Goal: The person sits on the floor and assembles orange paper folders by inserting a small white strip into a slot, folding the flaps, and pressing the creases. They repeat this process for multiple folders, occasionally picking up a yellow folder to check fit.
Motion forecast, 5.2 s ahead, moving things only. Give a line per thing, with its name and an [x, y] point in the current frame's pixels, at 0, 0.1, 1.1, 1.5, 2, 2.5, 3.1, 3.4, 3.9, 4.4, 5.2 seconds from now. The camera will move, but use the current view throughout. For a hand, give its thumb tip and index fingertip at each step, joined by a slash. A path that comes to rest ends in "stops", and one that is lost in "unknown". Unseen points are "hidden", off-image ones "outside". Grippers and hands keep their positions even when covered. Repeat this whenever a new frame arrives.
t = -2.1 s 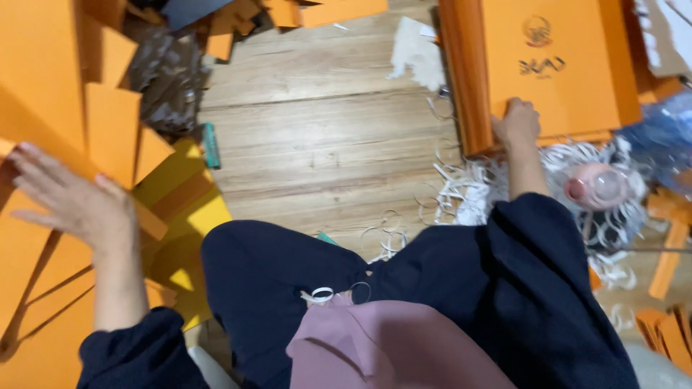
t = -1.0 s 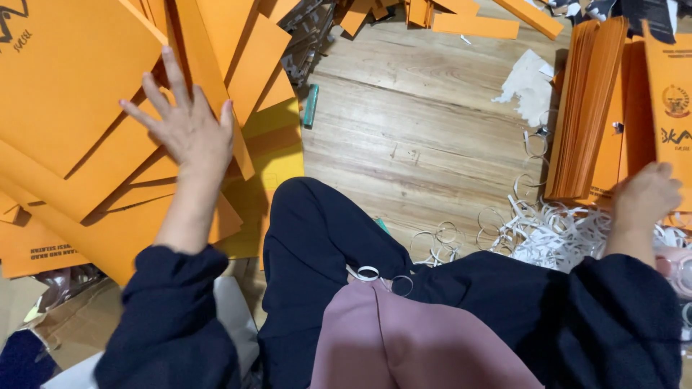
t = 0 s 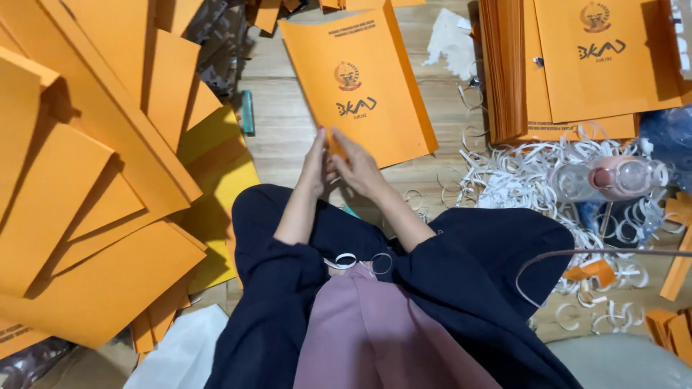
orange folder with printed logo: [357, 86] [356, 91] [364, 89] [310, 92] [370, 81] [408, 101] [368, 100] [371, 97] [366, 94] [364, 101] [364, 101]
thick stack of orange folders: [504, 67] [504, 67] [504, 67] [504, 67] [504, 67] [504, 67] [504, 67] [504, 67] [504, 67] [498, 64] [527, 44]
left hand: [324, 125]/[330, 140] [331, 150]/[325, 145] [320, 154]/[311, 125] [296, 145]/[296, 147] [309, 54]/[362, 37] unknown
right hand: [336, 158]/[332, 131] [347, 156]/[347, 136] [388, 102]/[375, 82] [423, 139]/[446, 115] unknown

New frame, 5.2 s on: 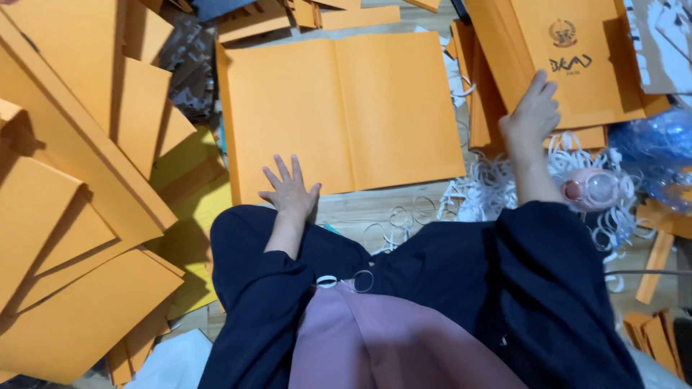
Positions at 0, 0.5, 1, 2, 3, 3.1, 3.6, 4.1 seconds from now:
loose pile of orange folders: [63, 211] [63, 211] [63, 211] outside outside [37, 156] stops
thick stack of orange folders: [500, 59] [482, 77] [465, 89] stops
left hand: [317, 183]/[293, 158] [318, 187]/[292, 158] [258, 214]/[243, 195] [107, 234]/[118, 219] outside outside [196, 288]/[163, 277] [218, 287]/[209, 287]
right hand: [517, 121]/[541, 73] [487, 131]/[512, 91] [376, 177]/[379, 149] [346, 195]/[347, 168] [356, 213]/[354, 187] [357, 214]/[354, 188] [365, 214]/[358, 189] [365, 216]/[360, 190]

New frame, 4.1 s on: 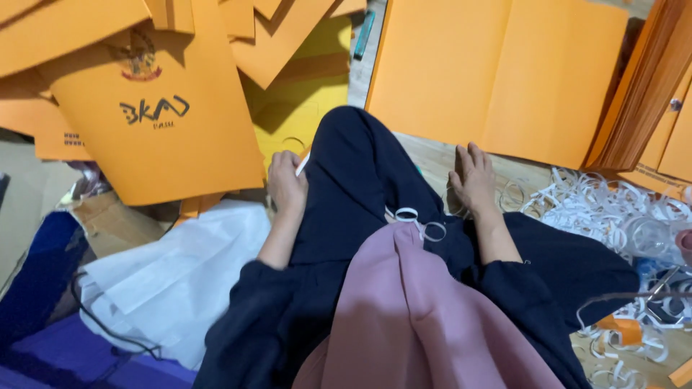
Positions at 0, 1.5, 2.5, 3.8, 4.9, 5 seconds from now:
orange paper strip: [304, 158] [468, 103] [464, 102] [460, 104] [457, 97] [458, 97]
white tape backing strip: [303, 163] [479, 113] [476, 112] [472, 112] [471, 107] [471, 107]
left hand: [300, 172]/[296, 166] [427, 110]/[425, 109] [430, 108]/[427, 108] stops
right hand: [451, 174]/[460, 147] [442, 115]/[441, 115] [441, 117]/[439, 114] [437, 115]/[436, 114] stops

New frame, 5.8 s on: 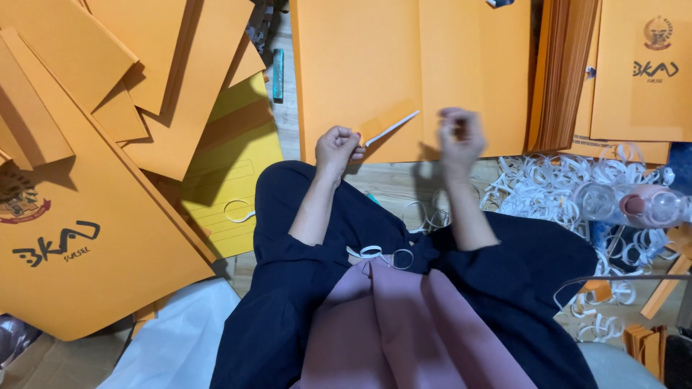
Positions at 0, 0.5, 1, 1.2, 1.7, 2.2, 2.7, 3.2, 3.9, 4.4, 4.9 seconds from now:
orange folder with printed logo: [419, 76] [419, 76] [419, 76] [419, 76] [419, 76] [421, 64] [429, 62] [425, 72] [381, 30] [489, 51] [474, 69]
orange paper strip: [386, 122] [394, 128] [387, 100] [387, 108] [438, 74] [465, 102] [464, 102] [448, 114] [527, 60] [599, 79] [419, 117]
white tape backing strip: [391, 128] [410, 135] hidden hidden hidden hidden hidden hidden hidden hidden hidden
left hand: [358, 136]/[357, 136] [363, 140]/[359, 141] [349, 128]/[344, 133] [363, 137]/[356, 137] [370, 112]/[357, 99] [304, 89]/[307, 96] [322, 80]/[313, 82] [337, 98]/[338, 76] [236, 123]/[229, 90] [355, 113]/[353, 105] [356, 135]/[354, 115]
right hand: [440, 122]/[441, 121] [377, 148]/[376, 148] unknown

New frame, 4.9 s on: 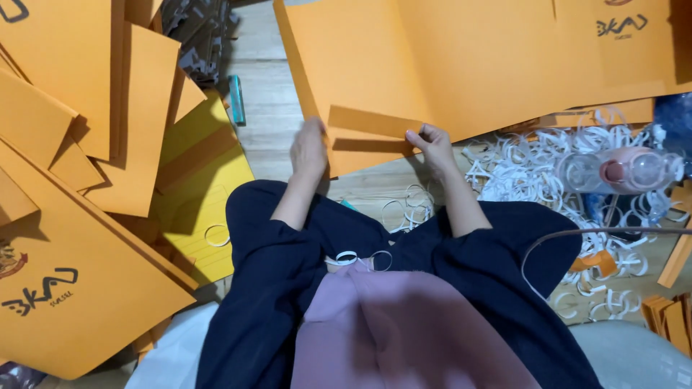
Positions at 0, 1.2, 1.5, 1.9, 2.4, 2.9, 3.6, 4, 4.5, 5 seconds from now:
orange paper strip: [374, 122] [379, 155] [381, 154] [378, 155] [378, 158] [375, 159] [380, 156] stops
left hand: [323, 147]/[316, 128] [342, 169]/[334, 169] [340, 168]/[334, 169] [338, 169]/[335, 168] [346, 169]/[333, 155] [340, 171]/[335, 158] [330, 174]/[322, 127] [318, 138]/[302, 78] [309, 99]/[306, 56] [372, 204]/[346, 170]
right hand: [403, 130]/[408, 137] [411, 154]/[426, 156] [409, 154]/[425, 156] [408, 154]/[424, 153] [400, 146]/[400, 136] [407, 172]/[407, 156] [357, 197]/[342, 176] [349, 198]/[342, 175] [355, 188]/[343, 168] [392, 179]/[412, 145]

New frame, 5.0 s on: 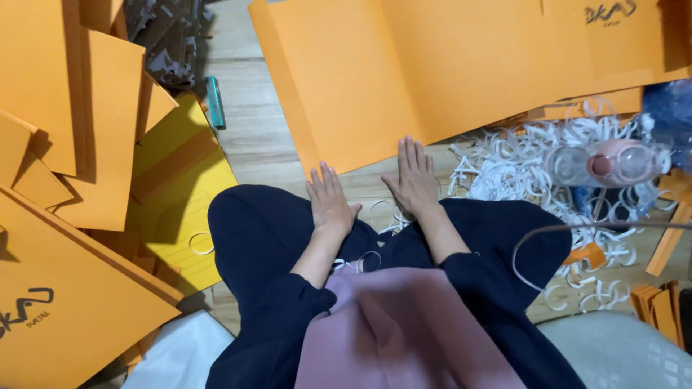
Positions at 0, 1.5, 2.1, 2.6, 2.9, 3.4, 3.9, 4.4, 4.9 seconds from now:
left hand: [359, 202]/[331, 169] [309, 162]/[301, 130] [326, 163]/[305, 131] [331, 167]/[306, 129] [332, 167]/[306, 129] [328, 168]/[304, 129] [328, 167]/[305, 129] [314, 125]/[296, 92] [289, 31]/outside
right hand: [377, 177]/[397, 141] [373, 179]/[412, 135] [373, 177]/[411, 135] [340, 201]/[341, 165] [352, 197]/[369, 158] [372, 182]/[397, 146] [346, 195]/[357, 163] [367, 180]/[375, 149] [367, 183]/[376, 147]

